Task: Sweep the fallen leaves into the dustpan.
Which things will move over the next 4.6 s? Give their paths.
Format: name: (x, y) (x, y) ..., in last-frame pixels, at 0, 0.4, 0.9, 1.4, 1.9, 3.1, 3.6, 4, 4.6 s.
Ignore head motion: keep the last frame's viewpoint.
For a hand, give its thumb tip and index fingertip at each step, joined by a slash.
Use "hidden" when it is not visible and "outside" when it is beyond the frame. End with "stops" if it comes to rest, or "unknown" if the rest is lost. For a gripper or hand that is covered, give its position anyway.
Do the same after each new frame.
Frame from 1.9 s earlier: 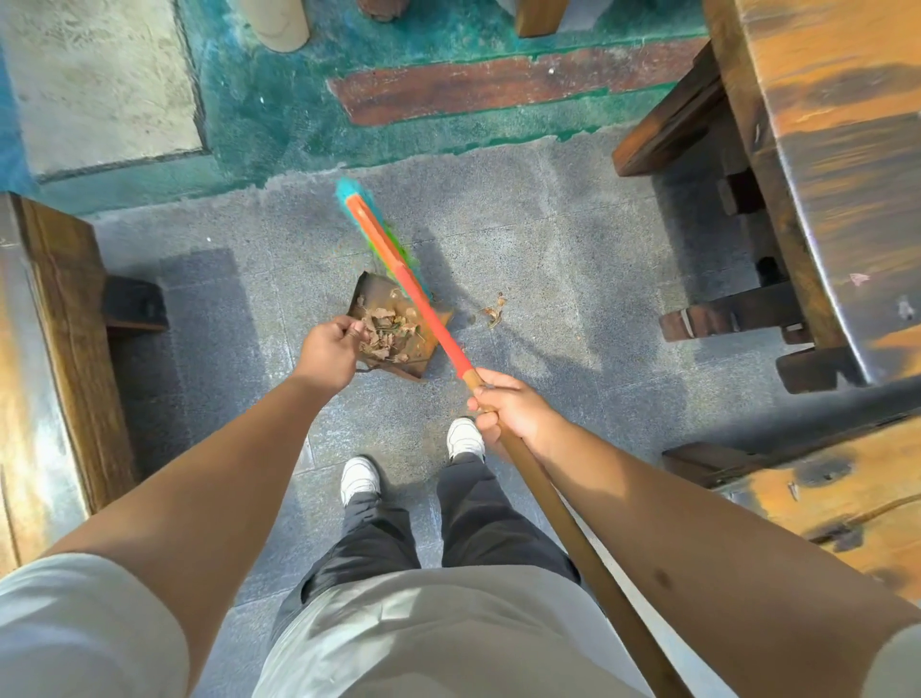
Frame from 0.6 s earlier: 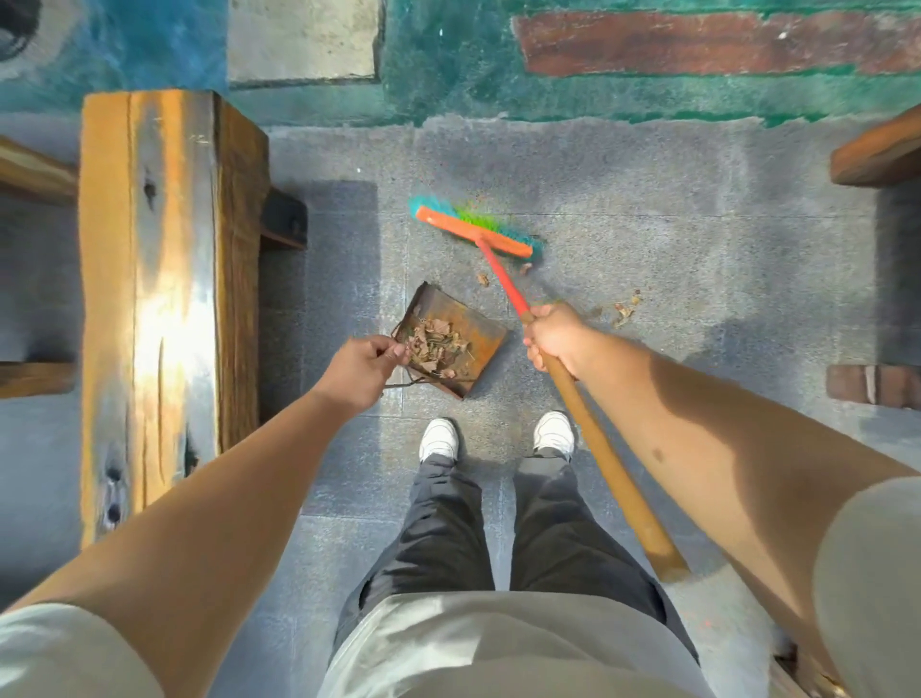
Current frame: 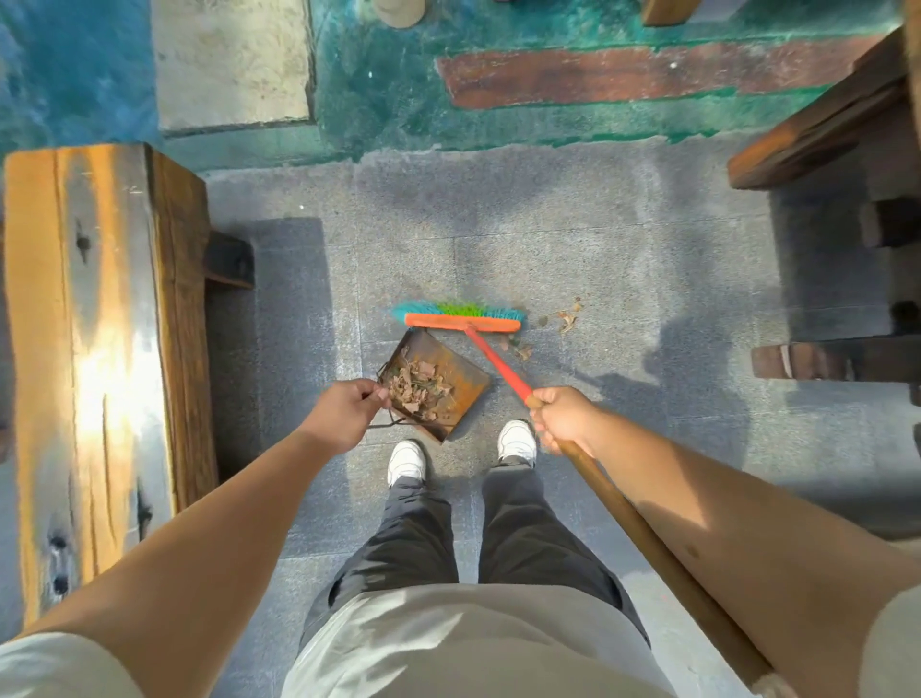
orange broom with wooden handle: (511, 377) (595, 352) (555, 371) (529, 407) (543, 375) (483, 397) (485, 346) (441, 378) (436, 348)
rusty metal dustpan: (433, 383) (470, 379) (494, 375) (481, 388) (456, 396) (434, 396) (409, 398) (387, 395) (372, 396)
pile of dry fallen leaves: (419, 387) (457, 382) (480, 377) (471, 391) (443, 398) (425, 404) (399, 398) (380, 397) (366, 393)
left hand: (383, 389)/(387, 409) (426, 377)/(427, 398) (459, 370)/(459, 392) (452, 379)/(449, 399) (416, 403)/(419, 421) (398, 404)/(402, 424) (358, 408)/(368, 428) (337, 408)/(346, 427) (335, 415)/(343, 434)
right hand: (537, 413)/(524, 409) (620, 407)/(608, 388) (557, 405)/(552, 399) (559, 455)/(543, 443) (554, 412)/(553, 405) (507, 439)/(500, 427) (507, 383)/(498, 371) (468, 413)/(461, 400) (459, 381)/(451, 371)

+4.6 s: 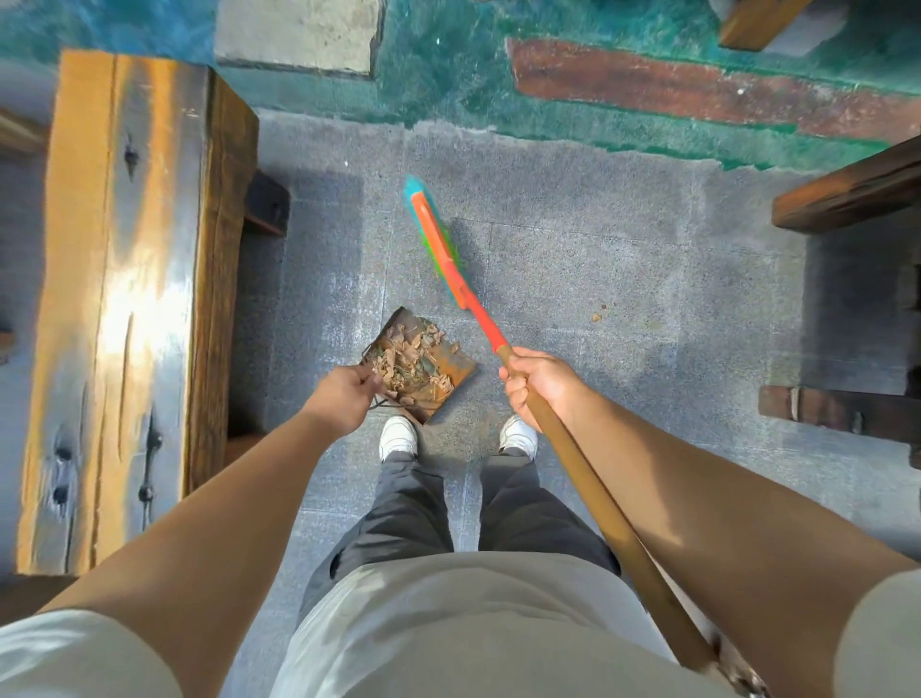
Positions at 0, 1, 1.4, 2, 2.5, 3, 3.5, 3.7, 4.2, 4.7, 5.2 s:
orange broom with wooden handle: (489, 328) (464, 346) (448, 362) (484, 374) (508, 392) (500, 429) (520, 411) (544, 385) (660, 341) (594, 401) (547, 451)
rusty metal dustpan: (417, 364) (410, 378) (402, 388) (399, 387) (404, 393) (406, 394) (415, 367) (419, 358) (478, 365) (503, 388) (473, 387)
pile of dry fallen leaves: (412, 360) (400, 381) (395, 390) (391, 388) (395, 392) (403, 392) (412, 367) (413, 358) (470, 361) (497, 383) (465, 380)
left hand: (378, 376)/(383, 396) (370, 399)/(375, 418) (363, 400)/(369, 420) (368, 409)/(373, 428) (376, 418)/(382, 434) (376, 407)/(386, 425) (383, 383)/(394, 401) (388, 375)/(397, 394) (430, 385)/(431, 404) (454, 393)/(455, 411) (431, 406)/(428, 422)
right hand: (505, 365)/(501, 353) (482, 380)/(474, 370) (478, 394)/(466, 385) (511, 410)/(502, 403) (542, 434)/(530, 426) (535, 471)/(524, 457) (561, 468)/(548, 452) (585, 443)/(574, 426) (672, 381)/(665, 366) (599, 439)/(599, 429) (554, 519)/(549, 502)

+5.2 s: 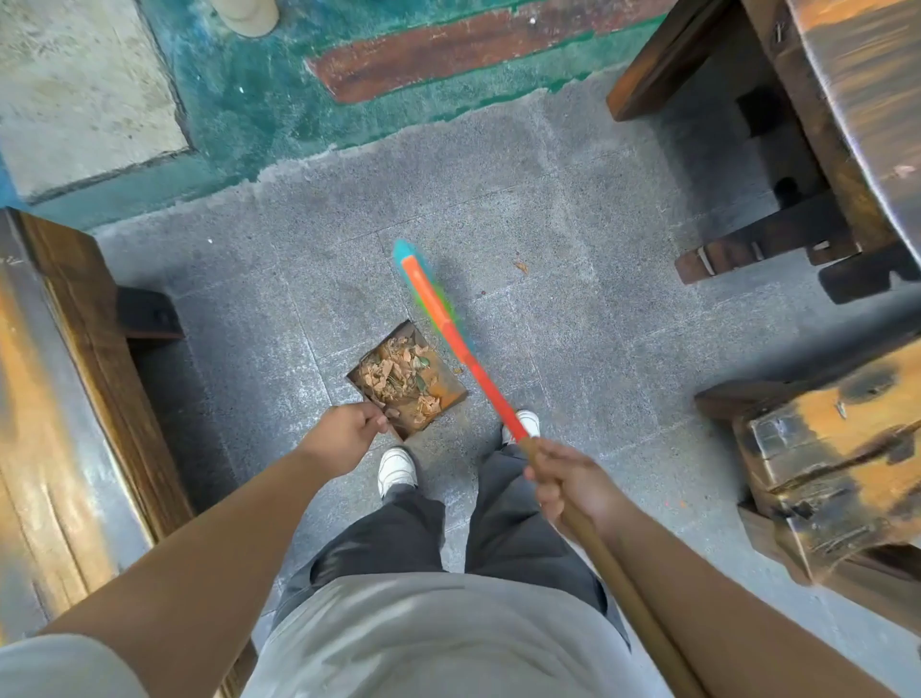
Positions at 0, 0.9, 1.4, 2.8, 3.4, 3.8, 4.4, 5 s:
orange broom with wooden handle: (498, 402) (525, 346) (506, 434) (473, 455) (514, 408) (485, 411) (533, 423) (479, 174)
rusty metal dustpan: (407, 380) (441, 372) (426, 409) (400, 444) (363, 447) (386, 439) (367, 448) (276, 214)
pile of dry fallen leaves: (397, 377) (431, 371) (417, 410) (389, 445) (348, 446) (374, 439) (352, 447) (255, 216)
left hand: (378, 416)/(382, 433) (411, 409)/(414, 426) (408, 437)/(413, 455) (369, 479)/(374, 494) (336, 485)/(343, 504) (355, 468)/(361, 487) (320, 475)/(328, 497) (175, 225)/(194, 249)
right hand: (533, 457)/(521, 444) (545, 379)/(539, 371) (541, 462)/(532, 454) (507, 477)/(495, 473) (557, 450)/(542, 439) (512, 445)/(507, 438) (585, 479)/(562, 459) (532, 216)/(508, 209)

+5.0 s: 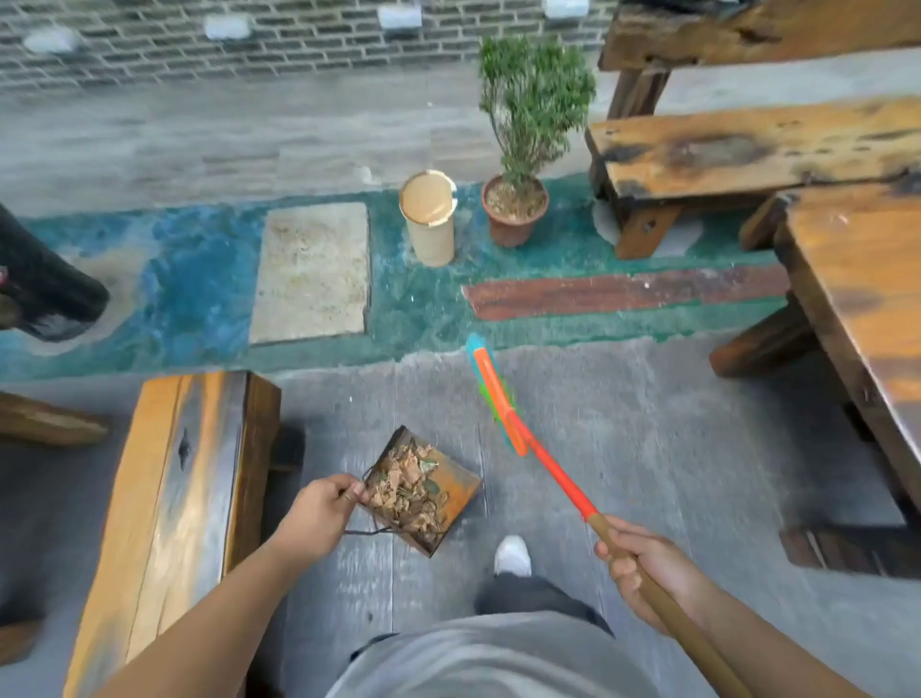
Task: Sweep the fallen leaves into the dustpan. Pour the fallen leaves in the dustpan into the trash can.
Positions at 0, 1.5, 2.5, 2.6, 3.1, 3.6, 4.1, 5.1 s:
orange broom with wooden handle: (568, 486) (469, 32) (463, 32) (464, 36) (468, 42) (465, 41) (467, 42) (468, 47)
rusty metal dustpan: (420, 489) (382, 29) (391, 8) (392, 14) (396, 23) (392, 18) (393, 9) (393, 20)
pile of dry fallen leaves: (407, 488) (373, 25) (390, 0) (391, 8) (392, 16) (387, 12) (389, 4) (387, 15)
left hand: (359, 484)/(365, 507) outside (381, 21)/(369, 34) (384, 33)/(370, 44) (386, 57)/(376, 61) (382, 67)/(368, 60) (400, 57)/(377, 47) (395, 47)/(373, 55)
right hand: (605, 535)/(586, 521) (494, 57)/(484, 46) (482, 51)/(475, 47) (480, 54)/(475, 53) (484, 58)/(479, 62) (482, 59)/(475, 59) stops

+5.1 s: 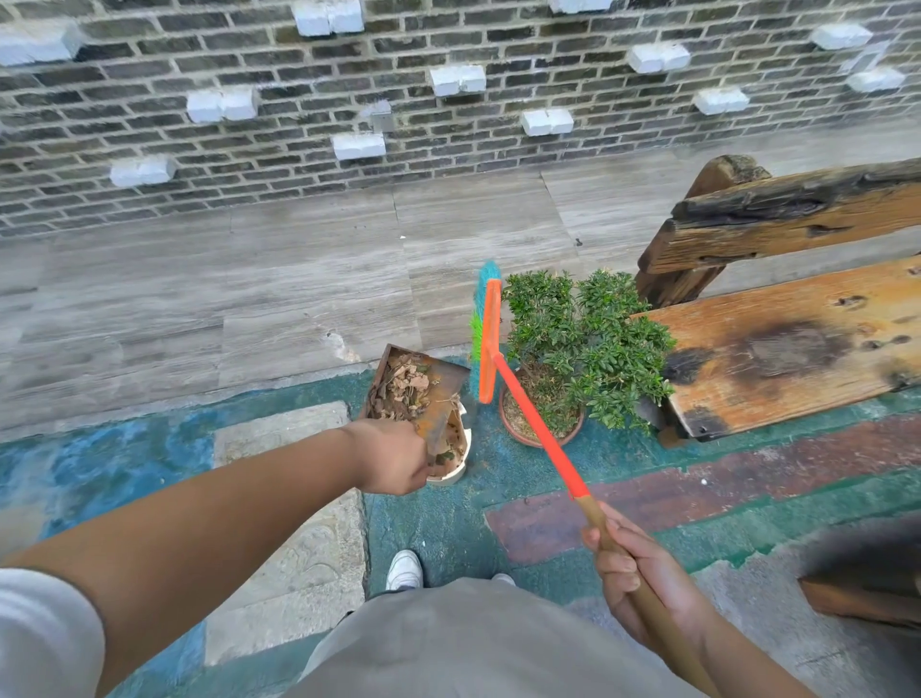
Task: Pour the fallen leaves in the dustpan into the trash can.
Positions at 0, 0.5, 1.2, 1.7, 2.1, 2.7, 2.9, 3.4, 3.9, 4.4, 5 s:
orange broom with wooden handle: (555, 455) (533, 450) (534, 493) (532, 503) (526, 513) (521, 516) (521, 519) (523, 527) (520, 526) (506, 519) (494, 522)
rusty metal dustpan: (416, 399) (411, 397) (401, 396) (406, 392) (403, 407) (392, 406) (390, 408) (395, 409) (397, 411) (401, 409) (393, 400)
pile of dry fallen leaves: (404, 391) (400, 388) (388, 387) (396, 384) (400, 416) (396, 425) (396, 428) (410, 444) (405, 449) (404, 446) (427, 453)
left hand: (429, 462)/(389, 469) (420, 457)/(382, 464) (401, 452)/(365, 456) (400, 502)/(366, 507) (392, 523)/(368, 533) (386, 523)/(363, 534) (392, 515)/(368, 530) (406, 502)/(377, 513) (408, 506)/(379, 518) (422, 499)/(393, 509) (417, 481)/(385, 493)
right hand: (602, 526)/(579, 497) (579, 520)/(554, 496) (613, 580)/(565, 535) (603, 586)/(563, 542) (574, 586)/(546, 550) (563, 588)/(544, 559) (563, 595)/(547, 565) (564, 605)/(547, 574) (567, 615)/(549, 575) (554, 602)/(539, 564) (542, 605)/(520, 576)

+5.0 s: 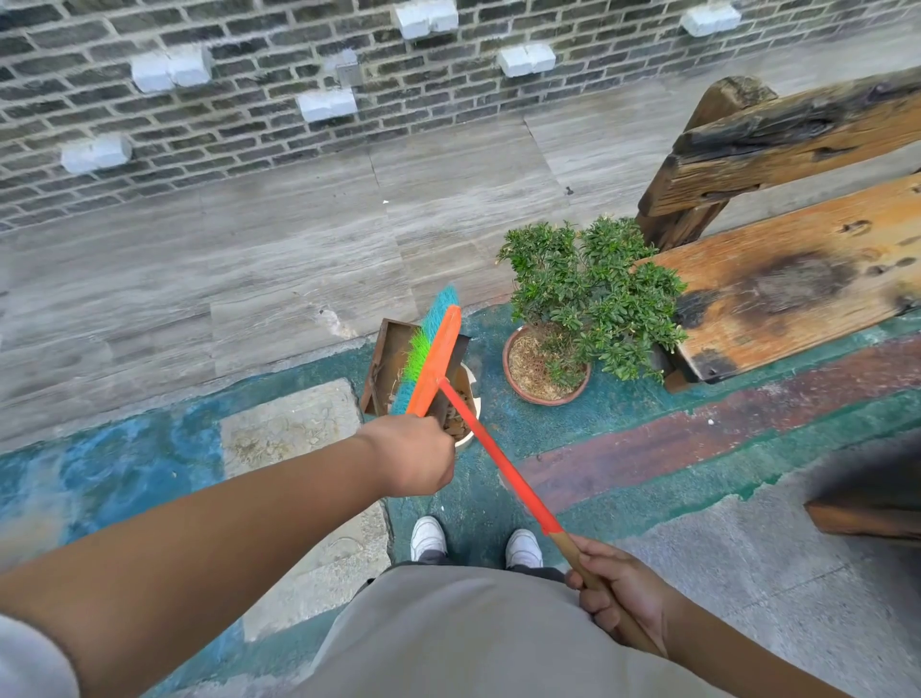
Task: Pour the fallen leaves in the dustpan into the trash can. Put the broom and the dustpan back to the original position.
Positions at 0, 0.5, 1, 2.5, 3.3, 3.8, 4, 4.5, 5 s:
orange broom with wooden handle: (521, 486) (550, 493) (555, 486) (539, 491) (512, 467) (592, 513) (677, 577) outside outside
rusty metal dustpan: (407, 376) (405, 365) (394, 359) (374, 361) (333, 425) (471, 499) (570, 584) outside outside
left hand: (443, 456)/(411, 471) (424, 458)/(402, 467) (407, 446)/(385, 454) (371, 402)/(343, 412) (311, 364)/(255, 380) (475, 414)/(418, 425) (591, 485)/(537, 501) outside outside
right hand: (579, 562)/(553, 537) (606, 571)/(581, 540) (611, 568)/(584, 535) (594, 566)/(569, 537) (556, 524)/(539, 515) (614, 554)/(616, 564) (702, 618)/(693, 625) outside outside

